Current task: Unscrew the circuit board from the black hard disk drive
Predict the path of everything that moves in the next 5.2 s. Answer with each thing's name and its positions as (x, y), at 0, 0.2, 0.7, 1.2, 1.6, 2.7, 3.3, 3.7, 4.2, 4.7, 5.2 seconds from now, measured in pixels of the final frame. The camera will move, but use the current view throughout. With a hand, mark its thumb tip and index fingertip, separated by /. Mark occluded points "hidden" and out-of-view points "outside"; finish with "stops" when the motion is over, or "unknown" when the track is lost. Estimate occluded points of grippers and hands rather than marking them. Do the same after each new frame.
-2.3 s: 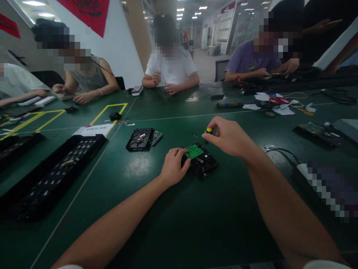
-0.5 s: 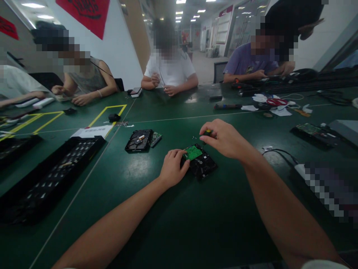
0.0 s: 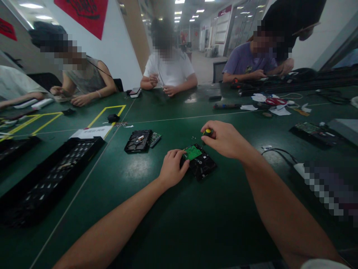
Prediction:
yellow and black screwdriver: (209, 134) (212, 130) (213, 126) (214, 130) (214, 133) hidden hidden hidden hidden hidden hidden
right hand: (205, 136)/(203, 132) (207, 134)/(204, 129) (206, 128)/(205, 125) (207, 131)/(205, 129) (208, 133)/(203, 131) (202, 150)/(203, 154) (203, 148)/(202, 151) (207, 150)/(207, 154) (206, 151)/(206, 155) (206, 151)/(205, 154) (203, 155)/(203, 158)

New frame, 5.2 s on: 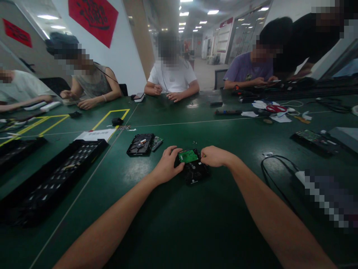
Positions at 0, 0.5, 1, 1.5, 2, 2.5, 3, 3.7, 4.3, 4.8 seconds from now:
black hard drive with green circuit board: (193, 165) (186, 164) (186, 160) (185, 161) (181, 159) (183, 158) (186, 160) (189, 163) stops
left hand: (182, 163)/(183, 150) (175, 159)/(179, 144) (196, 169)/(187, 153) (193, 171)/(184, 154) (189, 167)/(175, 151) (183, 172)/(182, 152) (186, 173)/(181, 152) (186, 178)/(185, 157) stops
right hand: (203, 160)/(204, 163) (202, 146)/(198, 141) (200, 148)/(196, 141) (200, 148)/(199, 146) (203, 154)/(203, 153) (205, 156)/(205, 156) (205, 155)/(206, 156) (205, 156)/(203, 155) (204, 154)/(203, 156) (198, 161)/(195, 160)

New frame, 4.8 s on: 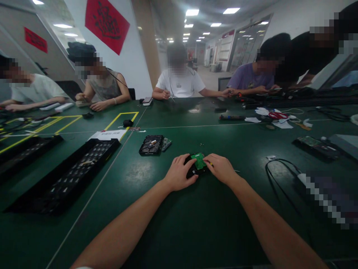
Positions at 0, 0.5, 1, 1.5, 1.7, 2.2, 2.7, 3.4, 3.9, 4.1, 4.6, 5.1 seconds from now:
black hard drive with green circuit board: (197, 164) (196, 165) (199, 164) (198, 163) (197, 164) (200, 162) (194, 170) (198, 176) (204, 171) (205, 171) (205, 171) (194, 163)
yellow and black screwdriver: (236, 170) (234, 170) (238, 170) (212, 165) (212, 165) (214, 160) (227, 151) (230, 149) (225, 147) (220, 150) (202, 149) (174, 130)
left hand: (196, 177)/(196, 160) (196, 177)/(196, 160) (198, 177)/(199, 160) (198, 177)/(199, 160) (198, 176)/(199, 160) (199, 176)/(199, 160) (195, 186)/(189, 160) (188, 199)/(186, 156) (207, 194)/(192, 155) (213, 182)/(198, 149) (212, 152)/(214, 145) (181, 128)/(178, 121)
right hand: (207, 161)/(204, 160) (205, 163)/(202, 163) (209, 161)/(206, 160) (204, 162)/(203, 163) (205, 163)/(204, 163) (213, 161)/(208, 155) (220, 149)/(221, 144) (222, 147)/(224, 148) (218, 148)/(222, 144) (215, 152)/(217, 142) (207, 156)/(206, 149) (191, 178)/(194, 162)

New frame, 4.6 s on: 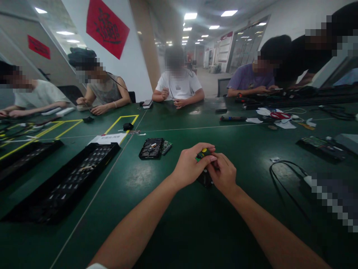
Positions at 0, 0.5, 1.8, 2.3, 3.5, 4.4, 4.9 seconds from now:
black hard drive with green circuit board: (206, 179) (195, 167) stops
yellow and black screwdriver: (204, 152) (174, 133) (179, 140) (181, 140) (182, 141) (184, 141) (185, 142)
left hand: (214, 155)/(216, 148) (181, 131)/(178, 124) (185, 139)/(184, 132) (186, 140)/(184, 132) (189, 142)/(188, 134) (190, 141)/(191, 134) (191, 142)/(191, 135)
right hand: (209, 159)/(207, 152) (193, 182)/(195, 165) (198, 180)/(192, 167) stops

